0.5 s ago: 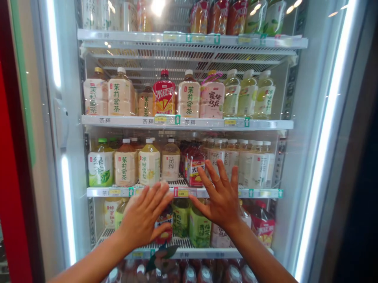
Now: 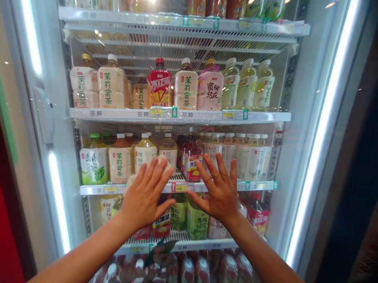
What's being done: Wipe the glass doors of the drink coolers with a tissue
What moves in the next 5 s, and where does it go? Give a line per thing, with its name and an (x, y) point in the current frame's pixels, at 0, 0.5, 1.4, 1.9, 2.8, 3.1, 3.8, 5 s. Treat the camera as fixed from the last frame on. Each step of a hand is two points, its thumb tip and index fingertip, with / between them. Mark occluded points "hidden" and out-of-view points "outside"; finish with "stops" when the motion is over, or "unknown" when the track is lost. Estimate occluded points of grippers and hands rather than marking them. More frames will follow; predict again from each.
white tissue: (146, 178) (153, 157) (154, 162) (157, 159) (137, 161) (129, 205) (124, 159) (154, 213)
left hand: (174, 203)/(172, 170) (179, 186)/(176, 151) (181, 192)/(180, 157) (181, 189)/(183, 155) (164, 188)/(160, 155) (159, 220)/(156, 188) (153, 182)/(145, 149) (178, 235)/(184, 204)

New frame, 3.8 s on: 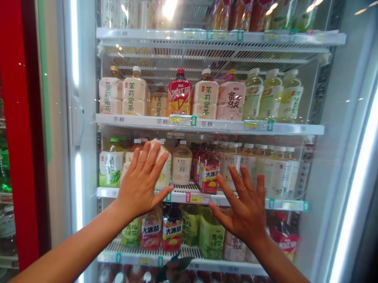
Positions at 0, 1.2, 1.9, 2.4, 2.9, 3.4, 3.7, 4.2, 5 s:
white tissue: (145, 164) (170, 222) (164, 173) (151, 178) (156, 215) (164, 237) (151, 177) (161, 173) (144, 207)
left hand: (171, 189)/(167, 155) (194, 250)/(203, 216) (193, 211)/(191, 174) (176, 206)/(171, 174) (178, 236)/(177, 207) (182, 260)/(186, 230) (172, 205)/(169, 175) (181, 206)/(180, 173) (163, 233)/(170, 204)
right hand: (209, 198)/(219, 176) (208, 198)/(222, 175) (208, 199)/(221, 175) (205, 205)/(220, 184) unknown

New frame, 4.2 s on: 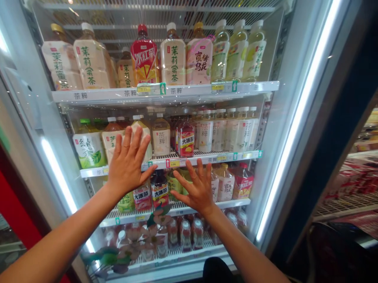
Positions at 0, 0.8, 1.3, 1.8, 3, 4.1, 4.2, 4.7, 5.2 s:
white tissue: (133, 145) (125, 177) (104, 167) (115, 159) (149, 208) (136, 176) (130, 150) (121, 148) (153, 177)
left hand: (157, 170)/(149, 142) (146, 194)/(146, 170) (131, 185)/(121, 159) (143, 180)/(134, 152) (166, 217)/(170, 196) (157, 194)/(157, 169) (156, 173)/(148, 144) (151, 171)/(141, 142) (168, 196)/(165, 169)
right hand: (171, 190)/(174, 172) (172, 190)/(174, 173) (171, 191)/(174, 173) (171, 190)/(174, 173) (172, 190)/(175, 173) (172, 190)/(175, 174) (171, 190)/(175, 173) (172, 190)/(174, 174) (177, 197)/(185, 179)

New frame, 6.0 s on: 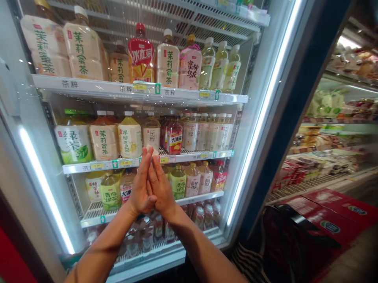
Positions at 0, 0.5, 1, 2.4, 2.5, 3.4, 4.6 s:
white tissue: (151, 160) (161, 141) (132, 124) (114, 15) (94, 65) (173, 92) (262, 34)
left hand: (156, 201)/(149, 155) (105, 129)/(106, 99) (97, 93)/(83, 46) (91, 118)/(67, 81) (91, 123)/(71, 89) (158, 114)/(161, 74) (190, 71)/(206, 23)
right hand: (147, 182)/(150, 165) (152, 165)/(154, 138) (141, 150)/(121, 112) (95, 63)/outside (102, 109)/(83, 54) (173, 118)/(169, 70) (237, 51)/(262, 4)

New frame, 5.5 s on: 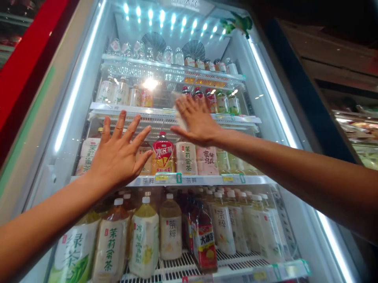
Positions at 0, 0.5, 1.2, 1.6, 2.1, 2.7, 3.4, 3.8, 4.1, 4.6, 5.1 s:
white tissue: (183, 113) (132, 128) (140, 151) (163, 181) outside (198, 257) (238, 264) (274, 266) outside (256, 249) (194, 198)
left hand: (152, 151)/(150, 127) (116, 156)/(116, 126) (121, 178)/(119, 147) (148, 242)/(143, 197) outside/(169, 268) outside outside outside/(254, 278) outside/(253, 274) outside/(226, 276) (141, 261)/(147, 227)
right hand: (169, 133)/(172, 102) (126, 141)/(121, 106) (142, 178)/(135, 134) (162, 219)/(154, 164) outside/(192, 266) outside/(193, 267) outside/(233, 262) outside/(273, 259) outside/(281, 273) outside/(254, 251) (174, 243)/(185, 194)

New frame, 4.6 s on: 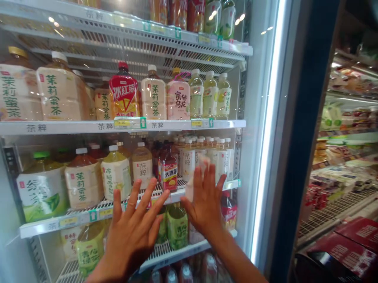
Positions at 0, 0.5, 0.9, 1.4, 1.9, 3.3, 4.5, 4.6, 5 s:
white tissue: (198, 175) (143, 138) (105, 132) (64, 185) (96, 257) (210, 261) (201, 252) (199, 273) (200, 271)
left hand: (163, 216)/(169, 193) (87, 193)/(76, 166) (60, 190)/(42, 160) (35, 210)/(3, 182) outside/(40, 282) outside/(177, 276) (178, 271)/(185, 253) stops
right hand: (177, 201)/(195, 176) (124, 178)/(131, 134) (94, 186)/(91, 133) (74, 234)/(58, 178) outside/(89, 264) (187, 266)/(204, 251) (192, 258)/(198, 244) (194, 270)/(202, 259) (195, 274)/(201, 262)

